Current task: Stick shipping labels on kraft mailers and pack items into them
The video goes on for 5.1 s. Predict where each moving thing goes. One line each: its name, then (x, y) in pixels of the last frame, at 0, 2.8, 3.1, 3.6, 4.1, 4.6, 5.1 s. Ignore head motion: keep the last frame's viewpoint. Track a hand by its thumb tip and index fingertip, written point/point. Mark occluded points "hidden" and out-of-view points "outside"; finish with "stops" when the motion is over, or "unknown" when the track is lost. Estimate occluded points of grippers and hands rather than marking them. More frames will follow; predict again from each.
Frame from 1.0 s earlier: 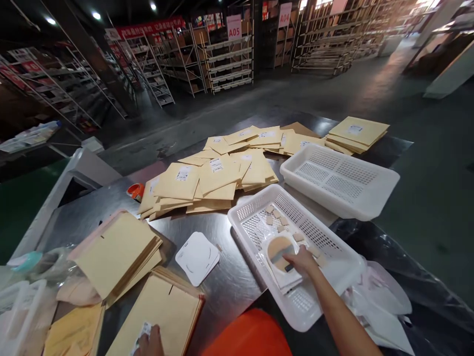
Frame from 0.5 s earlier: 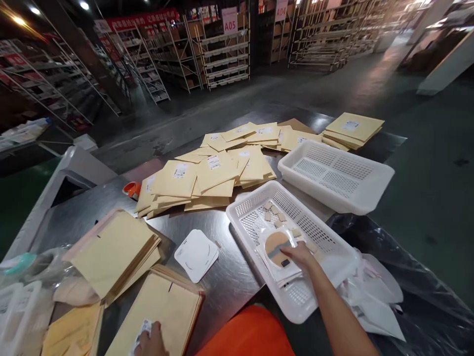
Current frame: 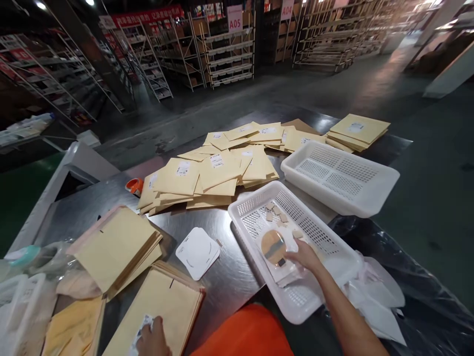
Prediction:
stack of amber discs in white sleeves: hidden (183, 348) (181, 353) (187, 351) (188, 348) outside (188, 354)
left hand: (156, 348)/(160, 322) (152, 329)/(164, 307) (154, 327)/(164, 312) (160, 322)/(165, 308) (161, 320)/(173, 294) (170, 317)/(189, 304) (174, 319)/(189, 295)

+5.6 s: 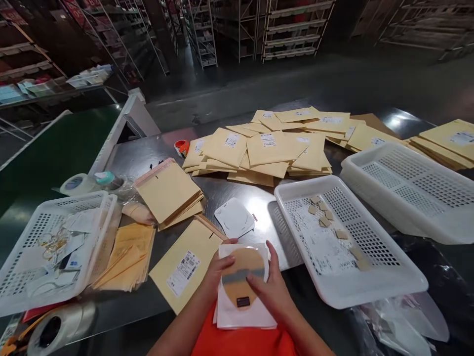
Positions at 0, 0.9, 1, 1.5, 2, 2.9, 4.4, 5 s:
stack of amber discs in white sleeves: (244, 284) (250, 285) (251, 284) (245, 295) (244, 290) (239, 289) (235, 283) (233, 283)
left hand: (235, 256)/(235, 242) (226, 259)/(224, 281) (225, 258)/(216, 284) (228, 267)/(212, 280) (236, 225)/(237, 224) (217, 255)/(224, 236) (222, 255)/(230, 243) (221, 262)/(230, 234)

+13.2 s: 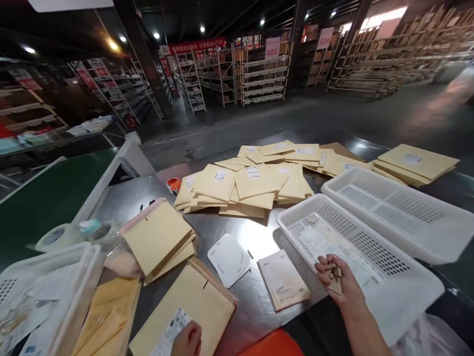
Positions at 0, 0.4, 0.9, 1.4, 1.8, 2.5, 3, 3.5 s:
bunch of small brown squares: (334, 276) (307, 260) (281, 245) (263, 235) stops
white rounded card with slits: (229, 259) (229, 259) (229, 259) (228, 260) (231, 257) (224, 303) stops
single disc in printed white sleeve: hidden hidden hidden hidden hidden (281, 277) (245, 288) (225, 309)
left hand: (204, 325)/(200, 339) (198, 324)/(199, 324) (199, 328)/(198, 324) (199, 326)/(199, 322) (204, 297)/(205, 308) (209, 291)/(206, 286) unknown
right hand: (327, 256)/(328, 260) (261, 253)/(267, 255) (256, 237)/(257, 237) (237, 255)/(239, 249) (243, 250)/(249, 253) (291, 274)/(295, 275) (259, 276)/(263, 282) unknown

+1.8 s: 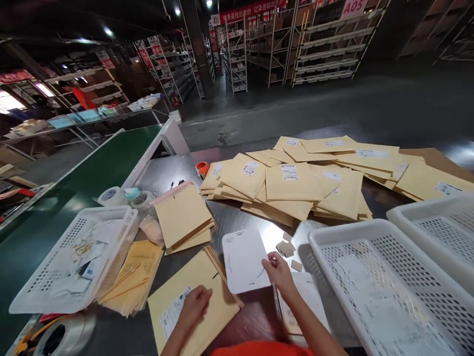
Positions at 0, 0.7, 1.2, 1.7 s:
white rounded card with slits: (245, 260) (229, 303) stops
single disc in printed white sleeve: hidden (299, 301) (254, 303) (229, 314)
left hand: (212, 288)/(211, 299) (216, 289)/(215, 280) unknown
right hand: (260, 259)/(266, 263) (312, 305)/(317, 306) (273, 298)/(276, 304) unknown

